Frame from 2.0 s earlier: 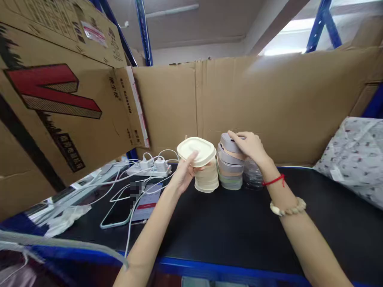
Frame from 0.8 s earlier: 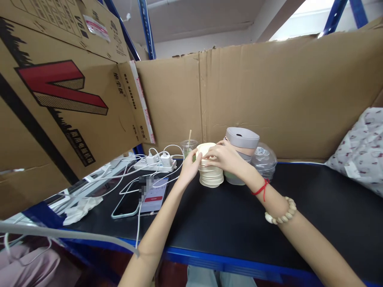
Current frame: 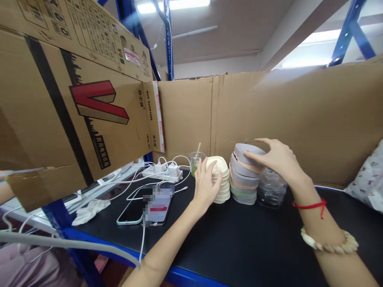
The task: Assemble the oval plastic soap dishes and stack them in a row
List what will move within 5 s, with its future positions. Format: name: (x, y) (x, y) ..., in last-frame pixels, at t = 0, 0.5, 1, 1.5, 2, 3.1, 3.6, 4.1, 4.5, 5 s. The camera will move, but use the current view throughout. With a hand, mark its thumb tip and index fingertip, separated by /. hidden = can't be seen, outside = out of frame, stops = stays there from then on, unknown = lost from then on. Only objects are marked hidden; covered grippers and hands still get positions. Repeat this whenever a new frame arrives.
lavender slotted soap tray: (249, 153) (245, 154) (246, 140) (198, 160) (190, 159) (200, 156) (201, 160) (204, 158) (212, 173) (205, 171)
left hand: (217, 173)/(217, 163) (223, 178)/(227, 172) (211, 165)/(213, 159) (204, 159)/(216, 153) (189, 158)/(189, 156) (185, 158)/(200, 150) (185, 157)/(203, 155) (182, 159)/(199, 159) (192, 157)/(208, 165) (195, 155)/(202, 163)
right hand: (244, 152)/(252, 142) (240, 153)/(240, 154) (240, 144)/(241, 141) (209, 181)/(205, 169) (274, 136)/(268, 138) (267, 169)/(275, 174) unknown

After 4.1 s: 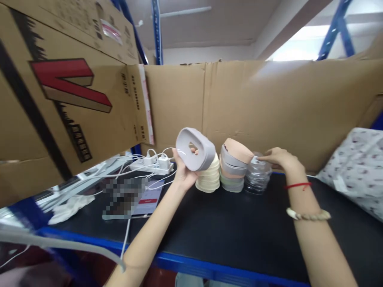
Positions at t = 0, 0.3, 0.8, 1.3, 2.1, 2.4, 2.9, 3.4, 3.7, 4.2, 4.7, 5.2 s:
cream oval soap dish base: (207, 157) (207, 157) (207, 157) (207, 157) (207, 157) (206, 157) (202, 141) (198, 140) (207, 159) (207, 159) (199, 155) (201, 152)
lavender slotted soap tray: (195, 149) (203, 162) (202, 158) (198, 156) (187, 153) (186, 151) (193, 151) (190, 148) (207, 160) (206, 160) (196, 154) (199, 151)
left hand: (173, 150)/(191, 150) (183, 149)/(200, 156) (186, 147)/(194, 154) (184, 147)/(190, 151) (177, 150)/(183, 145) (177, 151)/(185, 146) (179, 149)/(185, 146) (183, 144)/(187, 143) (205, 152)/(205, 150) (205, 151)/(203, 153) (184, 149)/(184, 150) (189, 147)/(191, 146)

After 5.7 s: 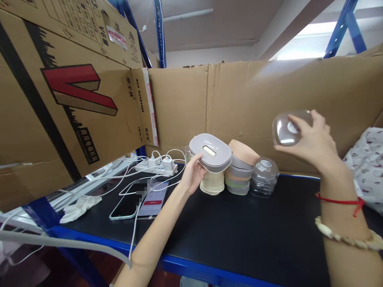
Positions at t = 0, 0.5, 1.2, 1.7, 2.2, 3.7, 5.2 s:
lavender slotted soap tray: (211, 151) (219, 156) (221, 160) (219, 160) (217, 157) (215, 165) (216, 164)
clear oval lid with sticker: (293, 128) (223, 152) (220, 155) (219, 155) (217, 152) (216, 160) (217, 160)
left hand: (202, 154)/(208, 152) (202, 152)/(220, 150) (212, 155)/(221, 156) (215, 158)/(218, 155) (209, 157)/(217, 155) (192, 149)/(215, 149) (198, 147)/(214, 153)
right hand: (272, 148)/(286, 122) (227, 175)/(218, 143) (222, 173)/(212, 148) (220, 177)/(211, 149) (216, 177)/(208, 151) (219, 178)/(210, 150) (218, 183)/(208, 154)

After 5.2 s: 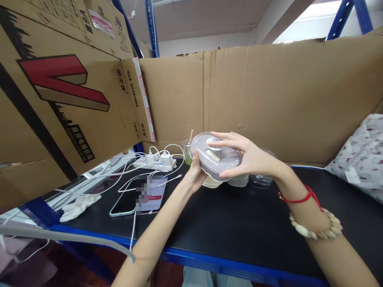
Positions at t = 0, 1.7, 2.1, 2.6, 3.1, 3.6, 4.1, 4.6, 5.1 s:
lavender slotted soap tray: (215, 157) (326, 177) stops
clear oval lid with sticker: (216, 152) (326, 173) stops
cream oval soap dish base: hidden (210, 154) (210, 154) (204, 151) (212, 154) (211, 156) (211, 147) (212, 149) (216, 151)
pink slotted soap tray: hidden (242, 144) (241, 144) (239, 142) (216, 138) (211, 141) (210, 147) (211, 148) (215, 150)
right hand: (218, 176)/(207, 147) (259, 137)/(255, 130) (242, 154)/(237, 144) (243, 148)/(238, 143) (221, 149)/(217, 146) (218, 155)/(210, 152) (217, 146)/(221, 124) (239, 131)/(237, 128) (250, 158)/(260, 152)

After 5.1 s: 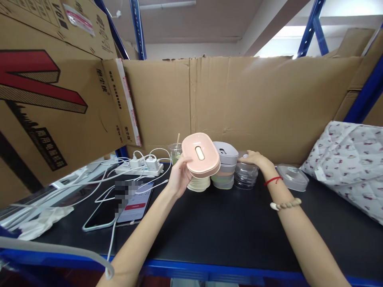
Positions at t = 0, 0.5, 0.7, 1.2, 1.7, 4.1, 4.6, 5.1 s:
pink slotted soap tray: (200, 154) (199, 153) (201, 153) (198, 155) (219, 133) (288, 175) (284, 175) (280, 175)
clear oval lid with sticker: (246, 160) (212, 139) (203, 150) (198, 153) (228, 130) (288, 171) (284, 171) (280, 172)
left hand: (192, 159)/(195, 147) (195, 151)/(193, 142) (190, 146)/(196, 141) (197, 150)/(193, 146) (198, 153)/(189, 144) (194, 157)/(189, 151) (194, 157)/(189, 152) (188, 159)/(185, 155)
right hand: (235, 161)/(245, 154) (207, 154)/(208, 126) (198, 166)/(195, 139) (191, 164)/(192, 142) (221, 135)/(223, 114) (272, 166)/(291, 167) unknown

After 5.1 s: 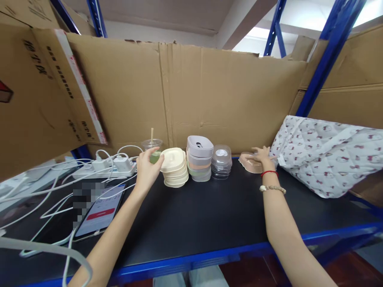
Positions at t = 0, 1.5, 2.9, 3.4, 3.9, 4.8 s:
cream oval soap dish base: (173, 159) (166, 150) (172, 154) (177, 154) hidden hidden
lavender slotted soap tray: (200, 145) (159, 148) (167, 151) (173, 153) (169, 154) (160, 148)
clear oval lid with sticker: (221, 153) (221, 153) (223, 143) (176, 148) (171, 149) (162, 147)
right hand: (243, 155)/(249, 148) (170, 174)/(163, 157) (212, 149)/(222, 135) (175, 165)/(171, 136) (169, 166)/(164, 139) (170, 159)/(172, 130)

